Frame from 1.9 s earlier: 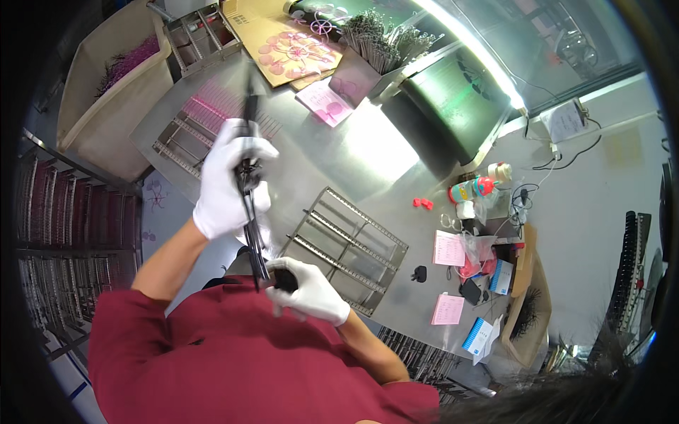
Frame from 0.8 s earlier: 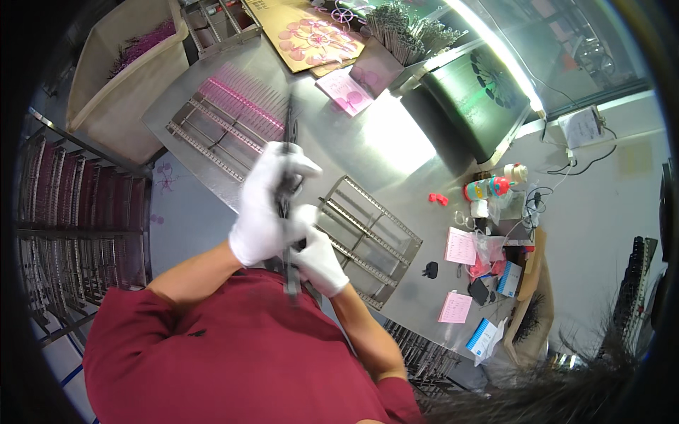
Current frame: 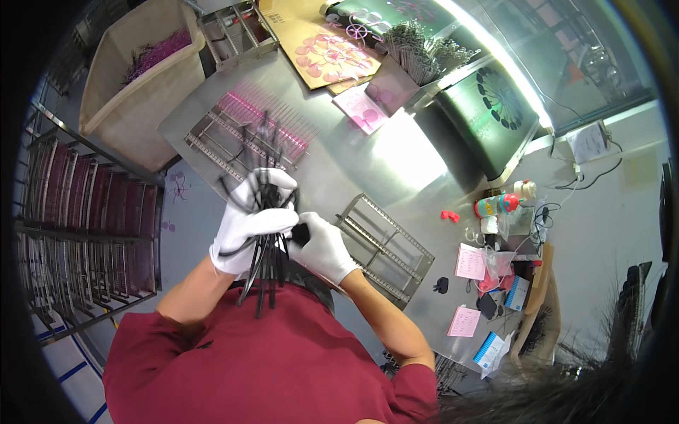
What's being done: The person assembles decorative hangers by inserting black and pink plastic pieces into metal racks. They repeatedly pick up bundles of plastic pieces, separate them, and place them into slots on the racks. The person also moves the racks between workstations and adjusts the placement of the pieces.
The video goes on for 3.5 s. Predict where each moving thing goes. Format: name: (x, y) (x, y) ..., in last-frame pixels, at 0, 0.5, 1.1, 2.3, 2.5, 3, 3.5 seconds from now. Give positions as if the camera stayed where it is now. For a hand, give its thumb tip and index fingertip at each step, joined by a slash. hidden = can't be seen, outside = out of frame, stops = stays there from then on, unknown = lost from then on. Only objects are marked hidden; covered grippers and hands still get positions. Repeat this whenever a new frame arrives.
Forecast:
black plastic sprue bundle: (269, 204) (247, 198) hidden hidden hidden hidden hidden
stack of black lenses: (300, 232) (293, 216) (311, 253) (348, 242) (347, 244) (343, 244) (400, 234)
left hand: (276, 220)/(280, 193) (252, 202)/(266, 173) (320, 278)/(331, 256) (358, 259)/(355, 240) (356, 260)/(353, 242) (358, 256)/(354, 240) (411, 277)/(400, 221)
right hand: (292, 240)/(300, 218) (289, 227)/(296, 196) (297, 284)/(332, 220) (359, 201)/(364, 187) (357, 199)/(362, 186) (383, 239)/(406, 210) (383, 283)/(396, 257)

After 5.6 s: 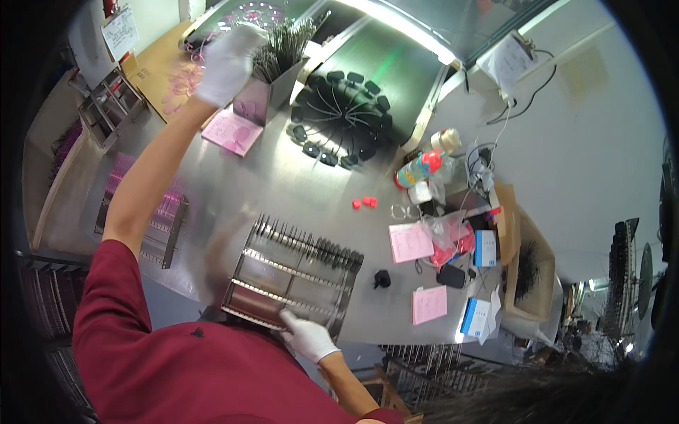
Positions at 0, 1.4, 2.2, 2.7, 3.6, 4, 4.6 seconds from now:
slotted metal rack: (294, 280) (294, 281) (287, 262) stops
wheel of black lenses on a sprue: (341, 119) (341, 119) (312, 157) (279, 241) (271, 243) stops
wheel of pink lenses on a sprue: (186, 87) (186, 87) (186, 87) (186, 87) (202, 95) (207, 97) (79, 199)
left hand: (251, 49)/(257, 45) (254, 225)/(253, 233) (247, 226)/(246, 219) (112, 218)/(110, 212) (102, 230)/(103, 225) (91, 228)/(93, 223) (91, 190)/(109, 171)
right hand: (286, 334)/(287, 324) (292, 334)/(299, 339) (326, 169)/(334, 171) (315, 251)/(320, 246) (228, 96)/(230, 91) (229, 102)/(231, 98) (106, 224)/(102, 208)

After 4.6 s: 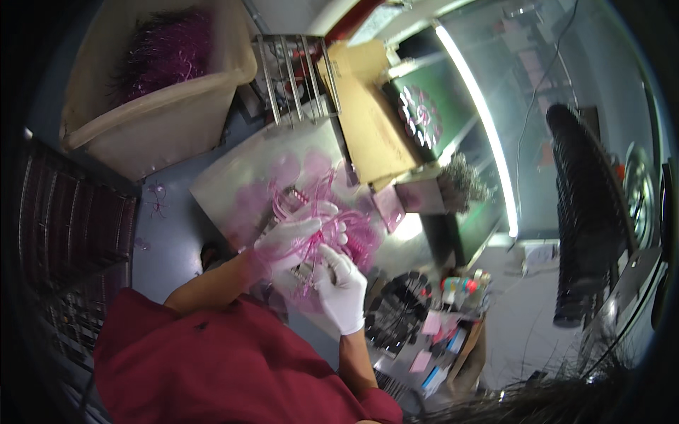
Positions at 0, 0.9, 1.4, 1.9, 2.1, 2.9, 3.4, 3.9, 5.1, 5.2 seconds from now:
wheel of pink lenses on a sprue: (313, 231) (279, 358) (312, 409) (264, 373) (265, 369) (287, 422) (154, 141) hidden hidden hidden
stack of pink lenses: hidden (339, 355) (368, 380) (345, 380) (384, 347) (313, 357) (324, 347) (327, 341) (305, 282) (304, 279)
left hand: (317, 220)/(334, 206) (284, 375)/(272, 351) (295, 414)/(302, 406) (270, 386)/(291, 381) (267, 373)/(291, 367) (295, 376)/(263, 418) (233, 258)/(213, 193) (325, 360)/(328, 298) (266, 264)/(277, 251) (258, 256)/(266, 244)
right hand: (325, 268)/(327, 250) (350, 340)/(332, 333) (356, 409)/(338, 388) (351, 379)/(323, 372) (336, 379)/(312, 354) (334, 350)/(303, 334) (305, 352)/(313, 333) (331, 348)/(324, 338) (284, 300)/(300, 272) (285, 290)/(301, 262)

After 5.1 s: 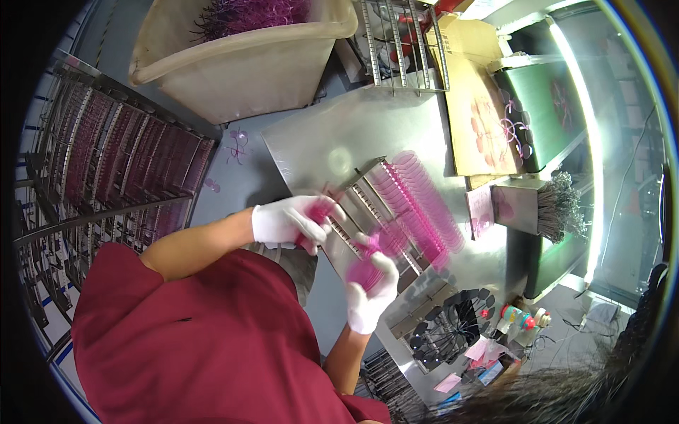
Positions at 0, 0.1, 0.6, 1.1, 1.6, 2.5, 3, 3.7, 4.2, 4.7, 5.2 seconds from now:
wheel of pink lenses on a sprue: (501, 130) (501, 130) (501, 130) (501, 130) (501, 130) (501, 130) (501, 130) (501, 130) (501, 130) (472, 140) (388, 217)
stack of pink lenses: (367, 269) (366, 265) (306, 221) (336, 236) (357, 282) (352, 244) (351, 251) (359, 273) (343, 247) stops
left hand: (328, 237)/(346, 225) (322, 226)/(336, 214) (308, 207)/(315, 206) (313, 196)/(310, 187) (345, 316)/(372, 232) (322, 247)/(354, 222) (320, 243)/(350, 218) (346, 285)/(384, 281) (328, 261)/(363, 250) (212, 309)/(211, 312) (226, 147)/(225, 134)
right hand: (335, 283)/(365, 256) (341, 272)/(369, 246) (305, 232)/(320, 216) (329, 252)/(362, 228) (309, 299)/(342, 275) (334, 251)/(352, 236) (335, 264)/(352, 244) (371, 286)/(389, 270) (459, 240)/(463, 234) (474, 156)/(480, 155) (415, 284)/(418, 280)

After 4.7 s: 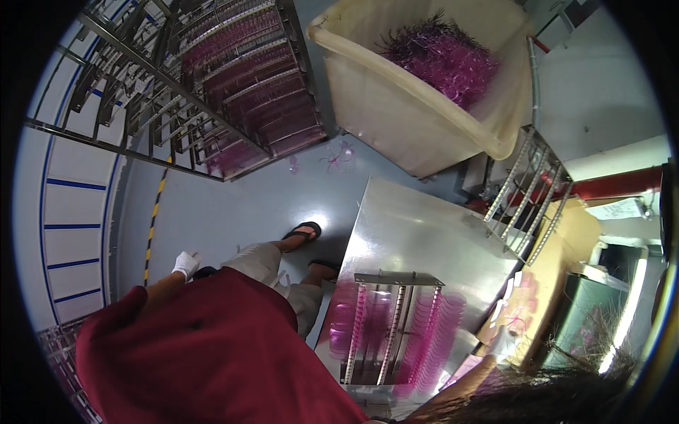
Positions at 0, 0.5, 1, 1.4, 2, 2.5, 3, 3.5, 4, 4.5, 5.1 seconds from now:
slotted metal rack: (353, 423) (353, 423) (353, 423) (345, 421) (346, 422) outside stops
wheel of pink lenses on a sprue: (511, 316) (403, 331) stops
left hand: (203, 253)/(200, 253) (335, 163)/(343, 151) (329, 400)/(346, 400) (323, 394)/(346, 394) (323, 395)/(348, 398) outside outside outside outside outside outside
right hand: (501, 328)/(506, 331) (371, 390)/(377, 389) outside outside outside outside outside outside outside outside outside

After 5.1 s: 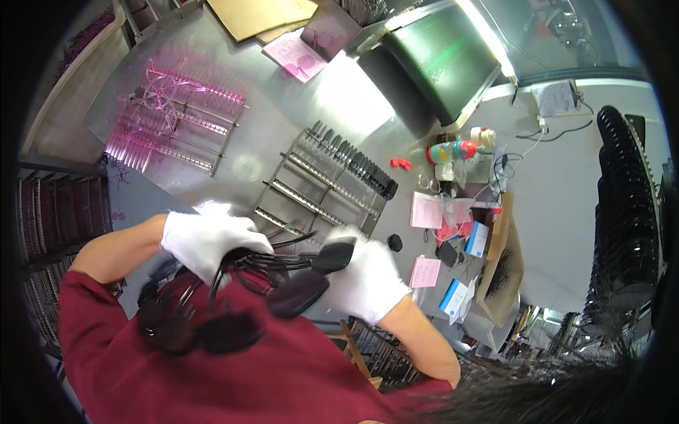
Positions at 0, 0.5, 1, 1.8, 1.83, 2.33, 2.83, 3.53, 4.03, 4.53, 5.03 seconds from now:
wheel of black lenses on a sprue: (233, 263) (212, 255) (278, 165) (319, 160) (341, 191) (342, 188) (273, 182) (248, 188) (245, 208) hidden hidden
wheel of black lenses on a sprue: (233, 263) (212, 255) (277, 164) (317, 159) (336, 187) (342, 188) (265, 176) (239, 178) (236, 200) hidden hidden
stack of black lenses: (334, 257) (371, 313) (342, 291) (318, 291) (310, 288) (286, 277) (304, 257) (296, 258) (319, 220) (303, 233) (284, 247)
left hand: (216, 302)/(254, 284) (215, 292)/(254, 259) (281, 217)/(295, 175) (363, 216)/(374, 180) (362, 229)/(372, 189) (324, 225)/(352, 196) (300, 209)/(301, 167) (276, 206)/(269, 149) (249, 223)/(254, 166) (358, 261)/(385, 237) (292, 267)/(310, 246)
right hand: (319, 282)/(322, 262) (359, 319)/(353, 311) (338, 302)/(320, 289) (302, 293)/(287, 260) (306, 289)/(283, 263) (288, 284)/(285, 268) (285, 263)/(285, 248) (288, 257)/(290, 231) (299, 236)/(302, 209) (320, 268)/(331, 252) (283, 278)/(300, 221)

